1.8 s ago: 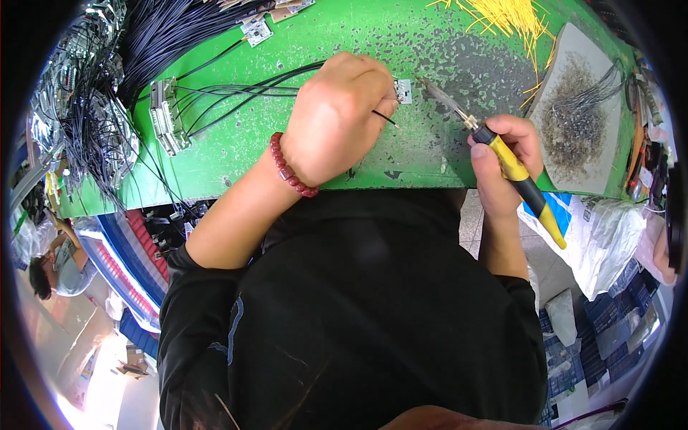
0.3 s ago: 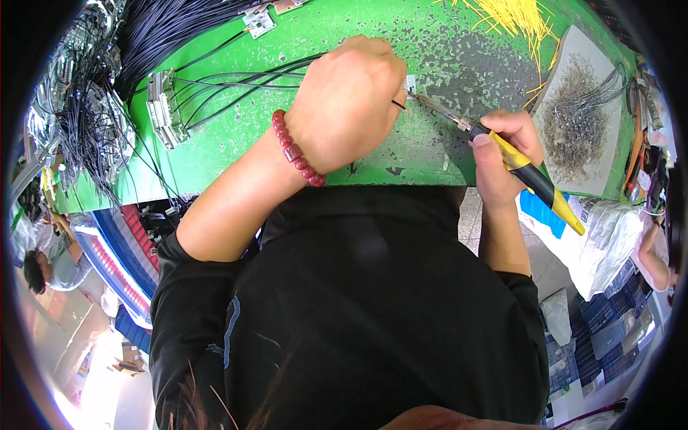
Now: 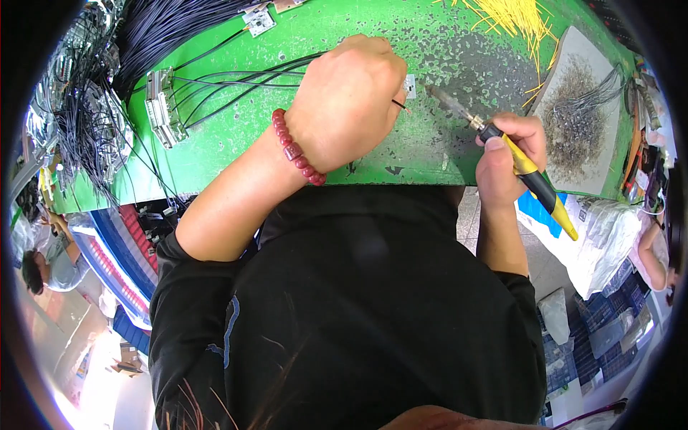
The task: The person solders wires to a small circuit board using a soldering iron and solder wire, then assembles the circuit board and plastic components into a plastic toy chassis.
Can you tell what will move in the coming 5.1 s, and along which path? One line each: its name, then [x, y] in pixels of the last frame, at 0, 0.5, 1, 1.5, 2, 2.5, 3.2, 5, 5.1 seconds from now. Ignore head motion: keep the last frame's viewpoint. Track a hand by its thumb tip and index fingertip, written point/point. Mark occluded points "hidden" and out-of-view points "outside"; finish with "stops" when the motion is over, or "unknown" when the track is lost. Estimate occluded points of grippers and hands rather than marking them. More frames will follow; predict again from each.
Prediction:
yellow and black soldering iron: [512, 154] [465, 138] [468, 124] [477, 128] [476, 130] [461, 118] [588, 208] [502, 160] [502, 160]
left hand: [384, 90]/[383, 93] [388, 90]/[386, 89] [398, 93]/[391, 85] [398, 88]/[387, 81] [396, 88]/[386, 81] [395, 90]/[386, 84] [383, 90]/[376, 88] [394, 88]/[384, 87] [395, 88]/[384, 87]
right hand: [485, 137]/[497, 118] [412, 115]/[429, 82] [429, 90]/[434, 66] [433, 95]/[448, 69] [436, 95]/[449, 72] [423, 93]/[431, 61] [590, 185]/[591, 180] [483, 145]/[493, 133] unknown

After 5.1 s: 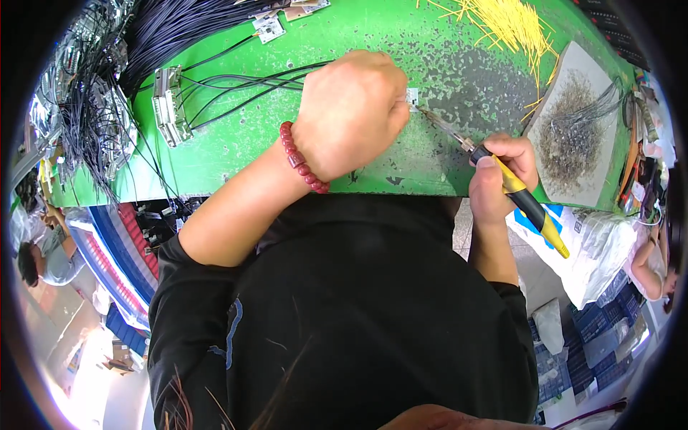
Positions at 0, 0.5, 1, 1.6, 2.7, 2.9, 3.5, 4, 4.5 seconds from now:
yellow and black soldering iron: [499, 173] [497, 171] [503, 171] [503, 170] [502, 168] [502, 166] [500, 158] [497, 165] [494, 164]

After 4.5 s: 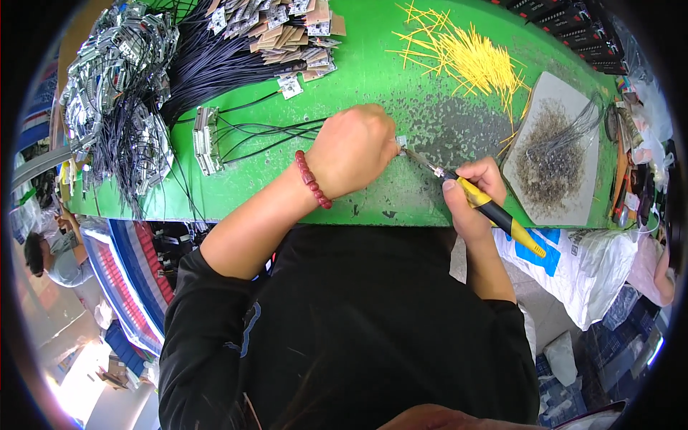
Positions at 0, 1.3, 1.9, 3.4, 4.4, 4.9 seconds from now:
yellow and black soldering iron: [473, 195] [485, 184] [484, 188] [520, 76] [514, 133] [471, 166]
black plastic toy chassis: outside outside outside [423, 87] [372, 62] [363, 72]
bunch of black wires with chrome pieces: [267, 132] [266, 129] [242, 135] stops
left hand: [388, 145]/[379, 143] [386, 146]/[378, 145] outside [366, 69]/[371, 54] [387, 125]/[385, 123] [401, 139]/[395, 139]
right hand: [443, 180]/[462, 175] [468, 174]/[472, 150] [466, 170]/[466, 149] [484, 63]/[480, 48] [463, 111]/[476, 93] [432, 144]/[447, 126]

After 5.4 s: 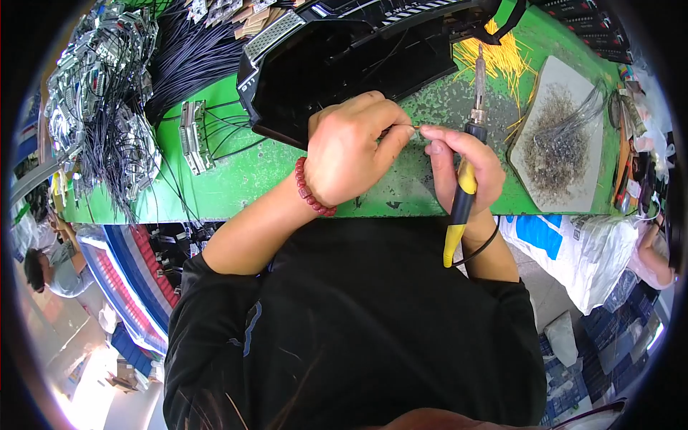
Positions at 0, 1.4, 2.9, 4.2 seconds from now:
yellow and black soldering iron: [470, 161] [459, 165] [454, 141] [438, 149]
black plastic toy chassis: [355, 59] [354, 58] [339, 72] [339, 72]
right hand: [435, 141]/[448, 128] [427, 152]/[435, 136] [425, 139]/[424, 112] [417, 146]/[418, 116]

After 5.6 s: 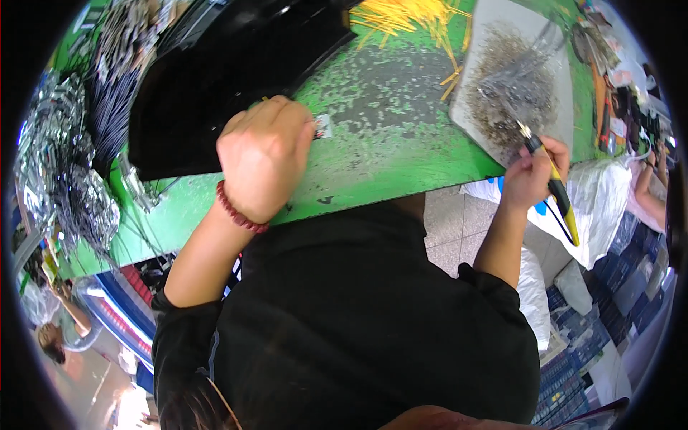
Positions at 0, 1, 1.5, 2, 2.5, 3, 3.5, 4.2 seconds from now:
yellow and black soldering iron: [544, 163] [426, 162] [430, 161] [428, 159] [431, 163] [415, 158] [371, 153] [432, 173]
right hand: [539, 146]/[541, 137] [396, 155]/[407, 138] [404, 155]/[414, 139] [397, 154]/[407, 136] [404, 157]/[416, 139] [382, 139]/[387, 106] [353, 151]/[341, 142] [401, 164]/[411, 133]

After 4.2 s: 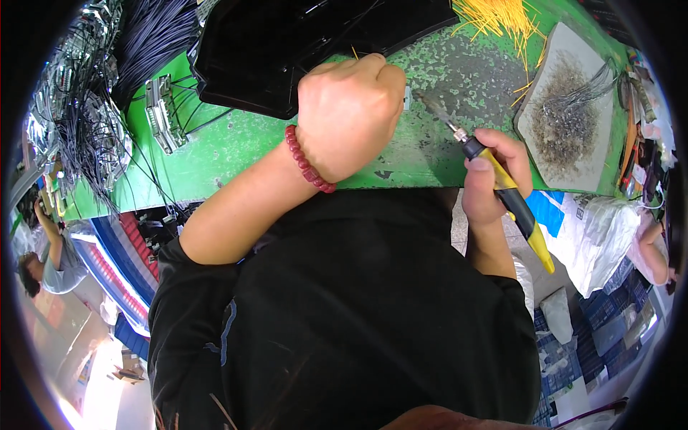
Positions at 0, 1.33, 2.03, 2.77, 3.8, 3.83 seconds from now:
yellow and black soldering iron: [496, 172] [503, 158] [488, 118] [451, 133] [484, 171] [489, 170]
left hand: [390, 88]/[383, 94] [391, 89]/[384, 92] [393, 95]/[395, 93] [377, 73]/[439, 75] [415, 80]/[440, 74] [416, 88]/[437, 78]
right hand: [471, 156]/[480, 129] [479, 129]/[488, 106] [445, 90]/[464, 79] [428, 117]/[432, 106] [424, 149]/[465, 128] [431, 147]/[470, 127]

